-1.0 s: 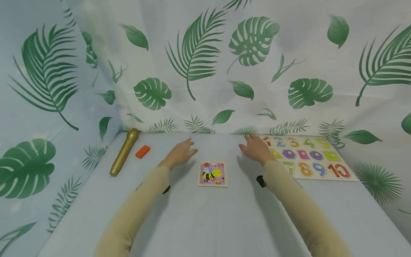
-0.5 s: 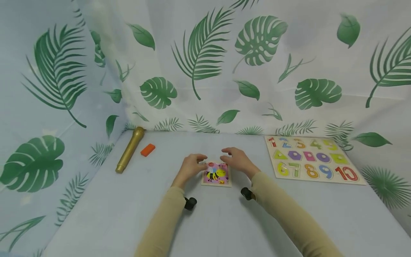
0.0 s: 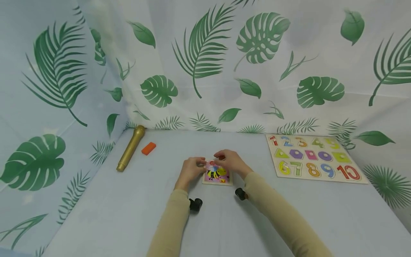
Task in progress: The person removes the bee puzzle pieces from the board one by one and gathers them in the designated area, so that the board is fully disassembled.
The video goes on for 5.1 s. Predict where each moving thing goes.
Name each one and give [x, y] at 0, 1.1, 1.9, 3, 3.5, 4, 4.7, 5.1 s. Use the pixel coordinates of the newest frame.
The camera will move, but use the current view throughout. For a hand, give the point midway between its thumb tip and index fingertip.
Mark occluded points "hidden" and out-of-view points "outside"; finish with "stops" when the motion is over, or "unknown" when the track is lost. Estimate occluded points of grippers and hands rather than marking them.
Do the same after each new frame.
pink corner puzzle piece with red pattern: [211, 164] [209, 164] [208, 164] [220, 155] [240, 147] stops
right hand: [221, 159] [217, 164] [216, 163] [229, 155] [249, 147] [247, 150] [246, 149] [231, 155]

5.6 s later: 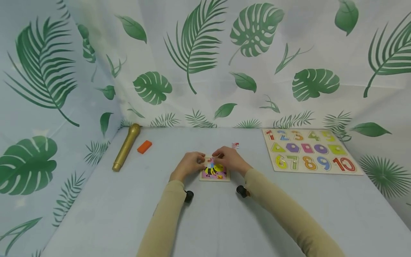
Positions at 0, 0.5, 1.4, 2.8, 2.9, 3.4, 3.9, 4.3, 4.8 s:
pink edge puzzle piece with wing tip: [213, 161] [212, 161] [212, 161] [212, 160] [212, 160] [224, 152] [244, 144] stops
right hand: [220, 158] [216, 161] [216, 161] [217, 161] [217, 161] [231, 152] [252, 144] stops

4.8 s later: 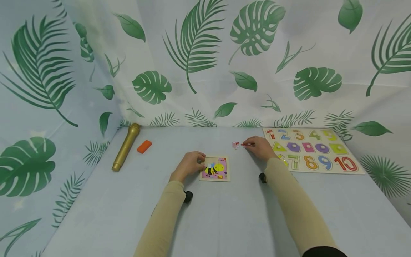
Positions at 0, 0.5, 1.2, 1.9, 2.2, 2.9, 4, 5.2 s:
pink corner puzzle piece with bee antenna: [223, 161] [223, 161] [223, 161] [222, 161] [221, 161] [221, 162] [222, 159] [250, 142]
right hand: [251, 145] [250, 146] [229, 158] [226, 163] [226, 163] [226, 164] [225, 164] [257, 142]

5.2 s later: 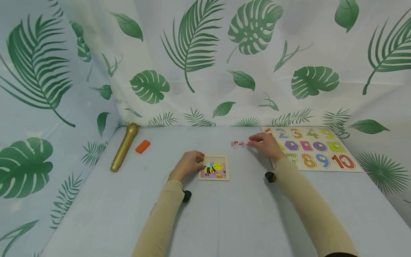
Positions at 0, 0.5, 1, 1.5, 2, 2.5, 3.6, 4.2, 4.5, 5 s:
pink corner puzzle piece with bee antenna: [249, 141] [255, 145] stops
right hand: [256, 141] [261, 145] [261, 146] [260, 146] [260, 146] [260, 146] [212, 164] stops

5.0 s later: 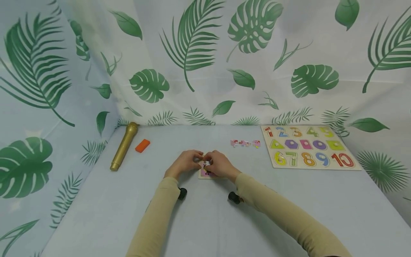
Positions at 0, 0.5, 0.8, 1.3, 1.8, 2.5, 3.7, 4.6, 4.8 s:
pink puzzle piece with bee tail: [205, 165] [206, 165] [206, 165] [206, 165] [206, 165] [207, 163] [235, 147] stops
right hand: [211, 164] [211, 164] [211, 165] [211, 165] [210, 165] [211, 163] [242, 148] stops

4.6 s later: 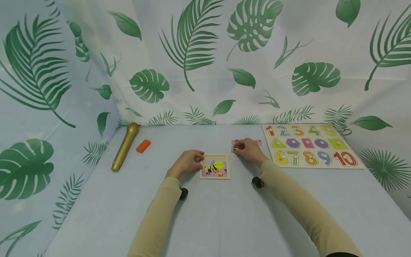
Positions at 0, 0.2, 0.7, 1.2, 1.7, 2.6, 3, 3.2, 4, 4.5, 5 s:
yellow and black striped puzzle piece: [215, 166] [215, 166] [215, 166] [215, 163] [214, 163] [214, 164] [214, 164] [214, 164] [215, 162] [215, 161] [238, 152]
right hand: [241, 149] [241, 149] [232, 151] [217, 163] [217, 164] [217, 165] [216, 165] [216, 165] [218, 164] [218, 164] [242, 153]

